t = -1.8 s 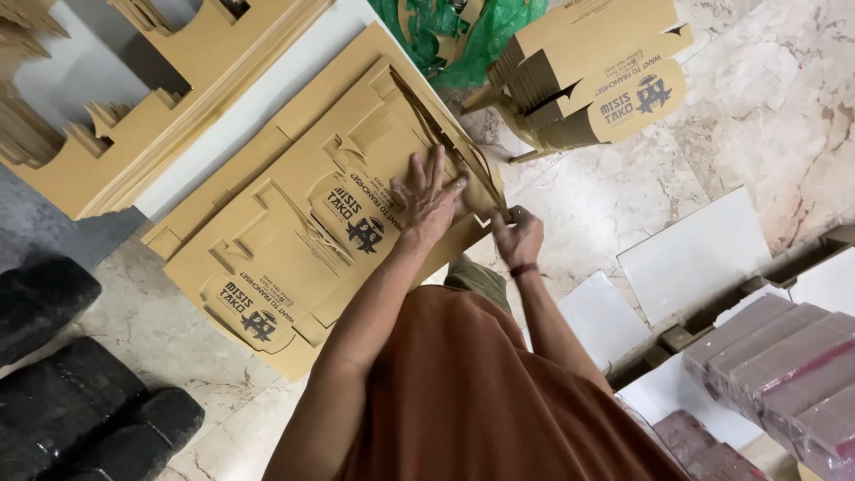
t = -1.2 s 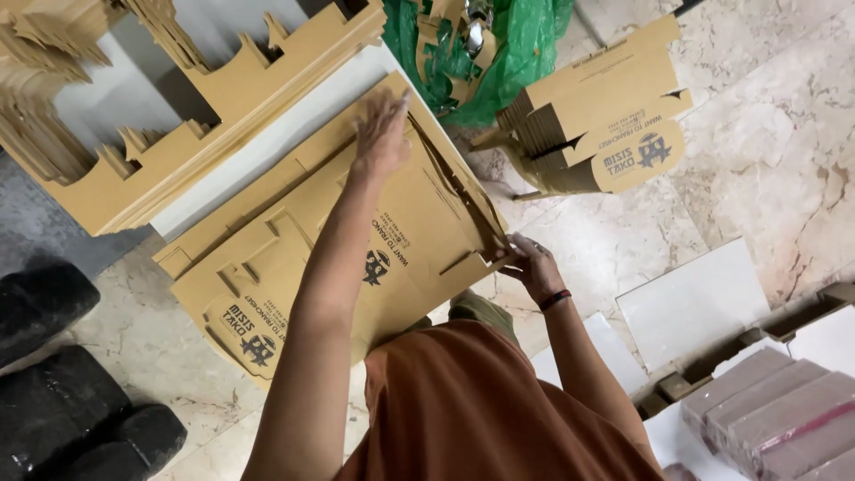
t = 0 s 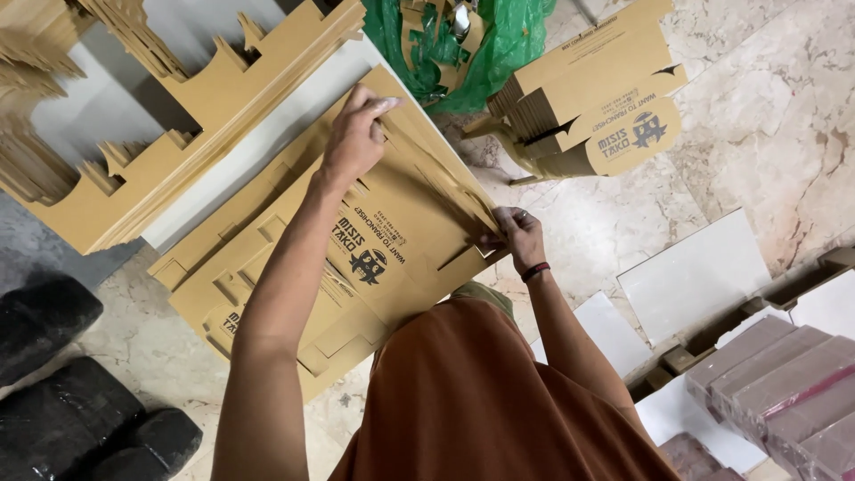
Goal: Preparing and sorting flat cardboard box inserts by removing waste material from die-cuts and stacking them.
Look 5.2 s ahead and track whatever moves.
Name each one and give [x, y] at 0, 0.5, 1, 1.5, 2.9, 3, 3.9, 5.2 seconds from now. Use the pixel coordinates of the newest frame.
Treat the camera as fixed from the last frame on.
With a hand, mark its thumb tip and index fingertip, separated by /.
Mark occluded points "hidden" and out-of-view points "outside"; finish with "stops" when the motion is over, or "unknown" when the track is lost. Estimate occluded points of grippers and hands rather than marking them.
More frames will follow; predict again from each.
bunch of large die-cut cardboard sheets: [331, 243] [331, 251] [330, 258] [328, 267] [332, 273] [331, 274] [332, 266] [336, 244]
left hand: [368, 121]/[400, 99] [367, 146]/[379, 147] [355, 180]/[370, 184] [357, 198]/[366, 196] [351, 205]/[353, 199] [348, 203]/[349, 200] [363, 138]/[377, 130] [428, 248]/[415, 196]
right hand: [496, 209]/[497, 217] [499, 207]/[498, 210] [450, 222]/[448, 214] [446, 215]/[443, 212] [449, 229]/[446, 228] [448, 231]/[443, 228] [475, 210]/[462, 221] [435, 263]/[444, 260]

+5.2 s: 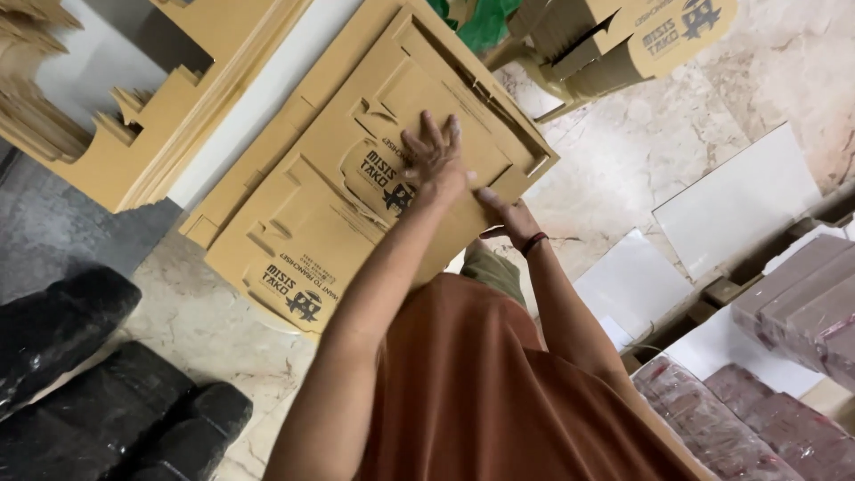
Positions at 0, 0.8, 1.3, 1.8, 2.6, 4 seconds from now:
bunch of large die-cut cardboard sheets: [371, 180] [385, 193] [388, 192] [381, 195] stops
left hand: [468, 177]/[449, 121] [424, 221]/[456, 168] [465, 208]/[475, 160] [452, 202]/[477, 155] [446, 193]/[470, 144] [453, 199]/[454, 144]
right hand: [479, 187]/[485, 189] [447, 238]/[450, 232] [490, 202]/[479, 213] [471, 218]/[466, 229] [463, 200]/[460, 235] [462, 200]/[471, 211]

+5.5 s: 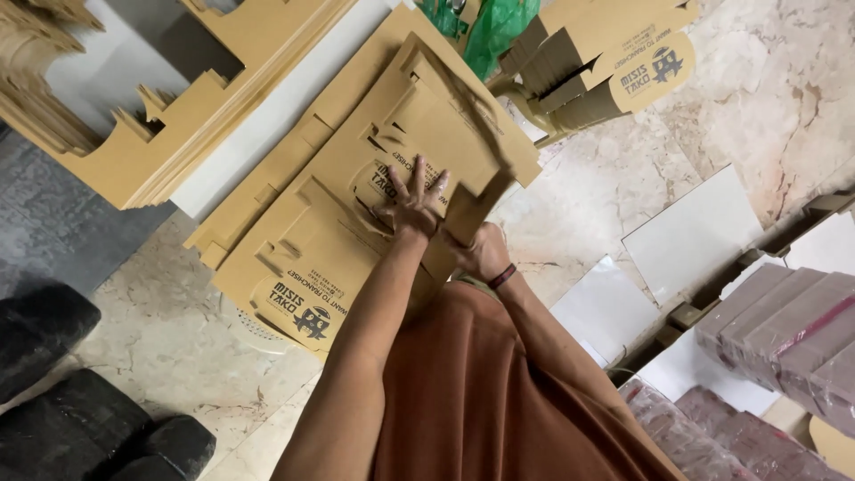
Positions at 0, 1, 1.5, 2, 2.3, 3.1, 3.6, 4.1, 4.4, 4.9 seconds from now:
bunch of printed cardboard box blanks: [434, 144] [434, 144] [434, 144] [434, 144] [434, 144] [460, 147] [481, 137] [504, 136] [614, 131] [600, 123]
bunch of large die-cut cardboard sheets: [367, 203] [381, 202] [376, 203] [371, 208] [375, 218] [365, 219] [369, 227] [362, 225] [370, 220] [367, 214]
left hand: [438, 219]/[445, 173] [400, 228]/[433, 186] [407, 233]/[433, 189] [531, 235]/[509, 178] [539, 198]/[538, 174] [522, 232]/[491, 246] [526, 238]/[495, 252] [527, 228]/[495, 244] [540, 208]/[526, 195] [487, 145]/[414, 92]
right hand: [444, 239]/[452, 232] [433, 252]/[435, 243] [442, 249]/[443, 248] [525, 168]/[549, 147] [547, 165]/[547, 142] [513, 153]/[516, 156] [532, 153]/[538, 165] [564, 162]/[568, 172] [683, 167]/[699, 191] [689, 176]/[680, 170]

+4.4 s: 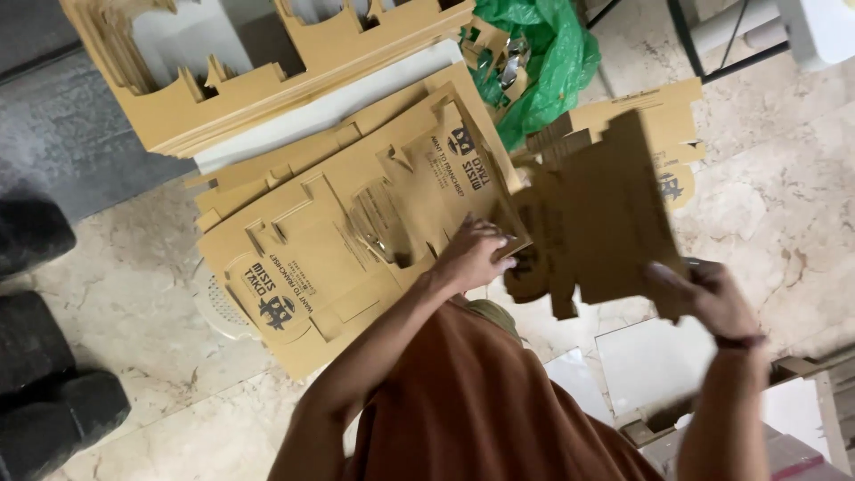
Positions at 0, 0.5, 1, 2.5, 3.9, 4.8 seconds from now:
bunch of printed cardboard box blanks: [598, 220] [582, 203] [460, 207] [645, 132] [649, 139] [649, 139]
left hand: [516, 266]/[509, 252] [485, 192]/[438, 128] [404, 207]/[381, 197] [616, 160]/[592, 149] [494, 154]/[474, 145] [490, 160]/[476, 151]
right hand: [650, 272]/[659, 298] [647, 275]/[641, 268] [544, 228]/[557, 212] [700, 145]/[698, 135] [512, 177]/[514, 173] [506, 170]/[505, 163]

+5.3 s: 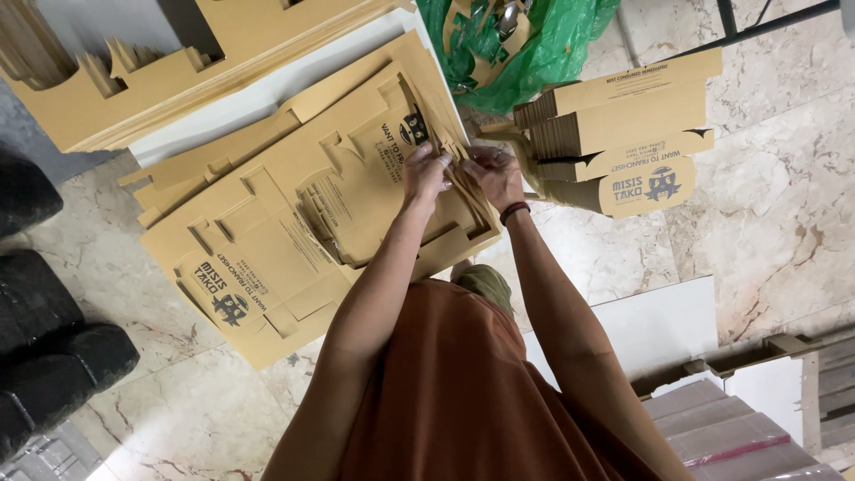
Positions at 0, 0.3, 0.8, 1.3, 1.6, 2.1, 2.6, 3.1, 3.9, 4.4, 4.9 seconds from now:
bunch of large die-cut cardboard sheets: [318, 216] [317, 219] [317, 217] [320, 214] [315, 215] [306, 196] [297, 198] [295, 201] [298, 199] [297, 205] [292, 207]
left hand: [451, 155]/[441, 145] [450, 155]/[432, 145] [459, 145]/[438, 138] [455, 153]/[438, 138] [430, 142]/[432, 149] [383, 84]/[407, 62] [394, 71]/[407, 67] [389, 75]/[396, 69] [389, 72]/[398, 75] stops
right hand: [456, 162]/[465, 152] [460, 161]/[463, 152] [462, 164]/[463, 158] [463, 164]/[462, 156] [459, 140]/[459, 157] [447, 155]/[453, 143] [442, 170]/[471, 136] [462, 162]/[464, 154] [473, 150]/[470, 143] [460, 160]/[471, 148] [472, 163]/[470, 142]

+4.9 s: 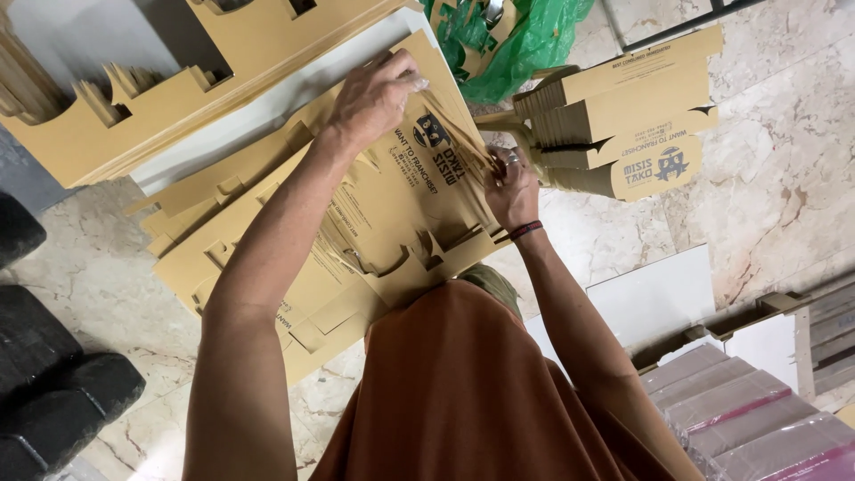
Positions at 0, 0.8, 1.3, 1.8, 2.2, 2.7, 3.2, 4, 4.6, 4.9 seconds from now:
bunch of large die-cut cardboard sheets: [331, 234] [338, 231] [337, 226] [332, 228] [333, 224] [338, 224] [338, 220] [339, 218] [333, 230] [342, 235]
left hand: [405, 84]/[423, 87] [413, 83]/[424, 80] [395, 80]/[417, 75] [414, 90]/[445, 72] [444, 126]/[452, 126] [451, 132]/[451, 134] [454, 138]/[456, 141] [458, 136]/[458, 135] [422, 127]/[472, 90] [411, 230]/[416, 203]
right hand: [494, 167]/[490, 147] [482, 168]/[481, 164] [496, 163]/[484, 152] [476, 171]/[491, 154] [488, 164]/[486, 158] [485, 170]/[489, 159] [490, 167]/[484, 160] [471, 147]/[474, 143] [483, 136]/[471, 134] [493, 169]/[497, 175]

